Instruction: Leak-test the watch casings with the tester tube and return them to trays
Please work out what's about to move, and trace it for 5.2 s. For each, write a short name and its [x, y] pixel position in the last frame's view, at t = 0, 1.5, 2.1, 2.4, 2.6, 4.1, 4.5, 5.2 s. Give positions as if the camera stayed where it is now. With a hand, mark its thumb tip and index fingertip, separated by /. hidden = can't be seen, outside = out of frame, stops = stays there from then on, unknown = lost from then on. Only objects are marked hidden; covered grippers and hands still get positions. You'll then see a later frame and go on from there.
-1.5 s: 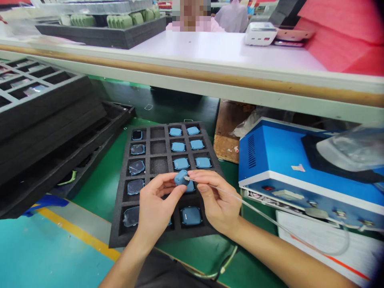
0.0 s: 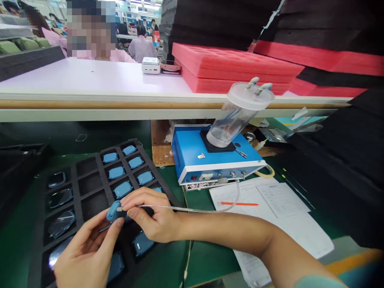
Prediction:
clear tester tube: [193, 210] [191, 217] [189, 216] [190, 210] [194, 209] [195, 220] [187, 218] [195, 224]
blue watch casing: [114, 211] [119, 216] [119, 216] [116, 213] [116, 211] [85, 207] [96, 207] [96, 207]
blue watch casing: outside outside outside outside outside outside outside [113, 224]
left hand: [121, 217]/[109, 211] [124, 221]/[118, 215] [124, 223]/[119, 215] [123, 219]/[112, 212] [124, 218]/[112, 211] [85, 212]/[91, 197] [61, 282]/[74, 262] [116, 224]/[115, 215]
right hand: [127, 211]/[123, 215] [130, 215]/[123, 219] [131, 214]/[122, 220] [129, 211]/[124, 217] [129, 209]/[124, 214] [134, 213]/[126, 219] stops

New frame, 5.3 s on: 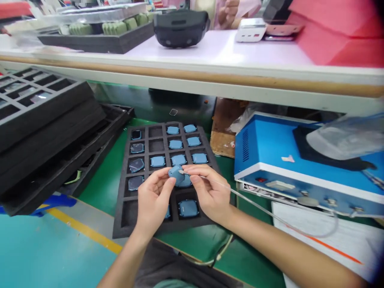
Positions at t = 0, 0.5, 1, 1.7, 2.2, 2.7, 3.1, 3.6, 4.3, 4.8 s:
clear tester tube: [264, 211] [257, 208] [255, 207] [255, 200] [259, 198] [260, 198] [259, 199] [257, 199] [257, 199] [266, 205]
left hand: [179, 175]/[175, 169] [178, 179]/[176, 172] [178, 179]/[176, 172] [177, 177]/[172, 170] [176, 173]/[167, 167] [177, 173]/[168, 165] [177, 172]/[169, 165] [177, 173]/[169, 166] [178, 173]/[169, 166] [179, 177]/[174, 171]
right hand: [193, 176]/[186, 176] [193, 177]/[186, 178] [193, 177]/[186, 177] [191, 173]/[186, 175] [193, 170]/[187, 172] [191, 169]/[186, 171] [192, 169]/[186, 170] [188, 168]/[184, 170] [189, 169]/[184, 171] [191, 173]/[185, 174]

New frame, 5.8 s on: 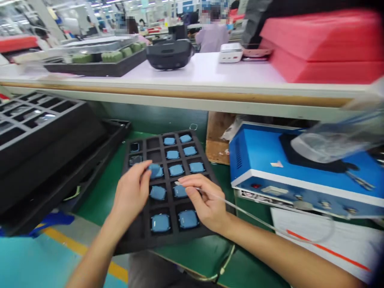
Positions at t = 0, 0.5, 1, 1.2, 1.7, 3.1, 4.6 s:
clear tester tube: [261, 222] [255, 220] [257, 225] [256, 221] [247, 217] [250, 208] [252, 209]
blue watch casing: [153, 169] [154, 158] stops
blue watch casing: [136, 195] [133, 199] [167, 190] [172, 187] [170, 188] [174, 182] [174, 182]
left hand: [150, 170]/[155, 164] [141, 190]/[144, 184] [166, 189]/[164, 179] [173, 189]/[169, 180] [172, 190]/[170, 181] [171, 186]/[166, 179] [170, 186]/[165, 178]

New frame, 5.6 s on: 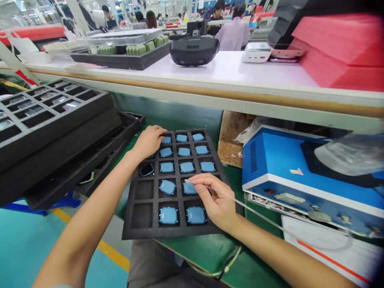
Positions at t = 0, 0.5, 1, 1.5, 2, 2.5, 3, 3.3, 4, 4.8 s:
clear tester tube: [273, 225] [274, 224] [268, 219] [261, 214] [259, 213] [258, 213] [265, 207] stops
blue watch casing: [146, 170] [148, 168] [185, 178] [185, 179] [185, 179] [184, 179] [184, 175] stops
left hand: [160, 139]/[166, 136] [145, 170]/[150, 167] [182, 183]/[182, 174] [183, 185]/[184, 177] [182, 186]/[183, 177] [182, 186]/[184, 177] [181, 182]/[178, 173] stops
right hand: [198, 185]/[191, 186] [198, 184]/[193, 184] [199, 183]/[194, 182] [201, 183]/[194, 182] [201, 183]/[194, 183] [200, 184]/[194, 183] [200, 177]/[195, 179] stops

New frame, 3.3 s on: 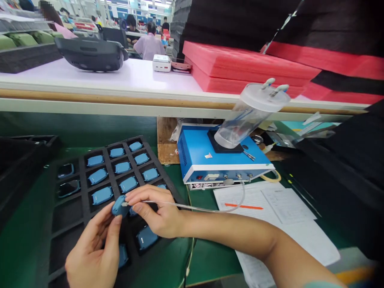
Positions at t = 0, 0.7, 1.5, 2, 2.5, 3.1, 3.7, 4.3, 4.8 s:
clear tester tube: [196, 208] [196, 209] [197, 207] [198, 225] [199, 230] [200, 221] [193, 220] [194, 219] [198, 209]
blue watch casing: [120, 206] [120, 206] [121, 205] outside outside stops
blue watch casing: [69, 188] [69, 188] [69, 188] [69, 188] [97, 197] [132, 208] [131, 210] [131, 209] [122, 206]
left hand: [120, 215]/[113, 206] [120, 215]/[115, 205] [121, 214]/[115, 205] outside/[90, 274] unknown
right hand: [133, 206]/[129, 211] [133, 206]/[129, 211] [133, 205]/[129, 209] [138, 213]/[132, 217] [139, 213]/[133, 216] [140, 209]/[132, 213] [140, 210]/[131, 214] [138, 210]/[130, 214] [135, 205]/[130, 210]

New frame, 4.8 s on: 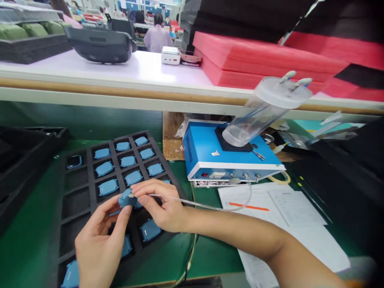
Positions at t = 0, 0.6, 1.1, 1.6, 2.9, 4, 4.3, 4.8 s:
clear tester tube: [202, 206] [202, 204] [202, 203] [202, 206] [196, 219] [209, 215] [205, 216] [200, 217]
blue watch casing: [127, 198] [125, 198] [125, 197] [125, 200] [63, 250] [66, 244] stops
blue watch casing: [74, 161] [74, 161] [74, 161] [74, 161] [74, 161] [117, 200] [110, 203] [124, 205]
left hand: [130, 205]/[122, 197] [129, 204]/[120, 196] [128, 204]/[120, 196] [129, 205]/[122, 197] [71, 238]/[88, 222] [116, 205]/[111, 188] [112, 206]/[105, 198] [130, 209]/[124, 203]
right hand: [139, 198]/[135, 202] [138, 197]/[135, 202] [138, 197]/[136, 201] [139, 198]/[134, 203] [144, 202]/[136, 206] [146, 197]/[138, 199] [145, 200]/[137, 203] [146, 202]/[138, 204]

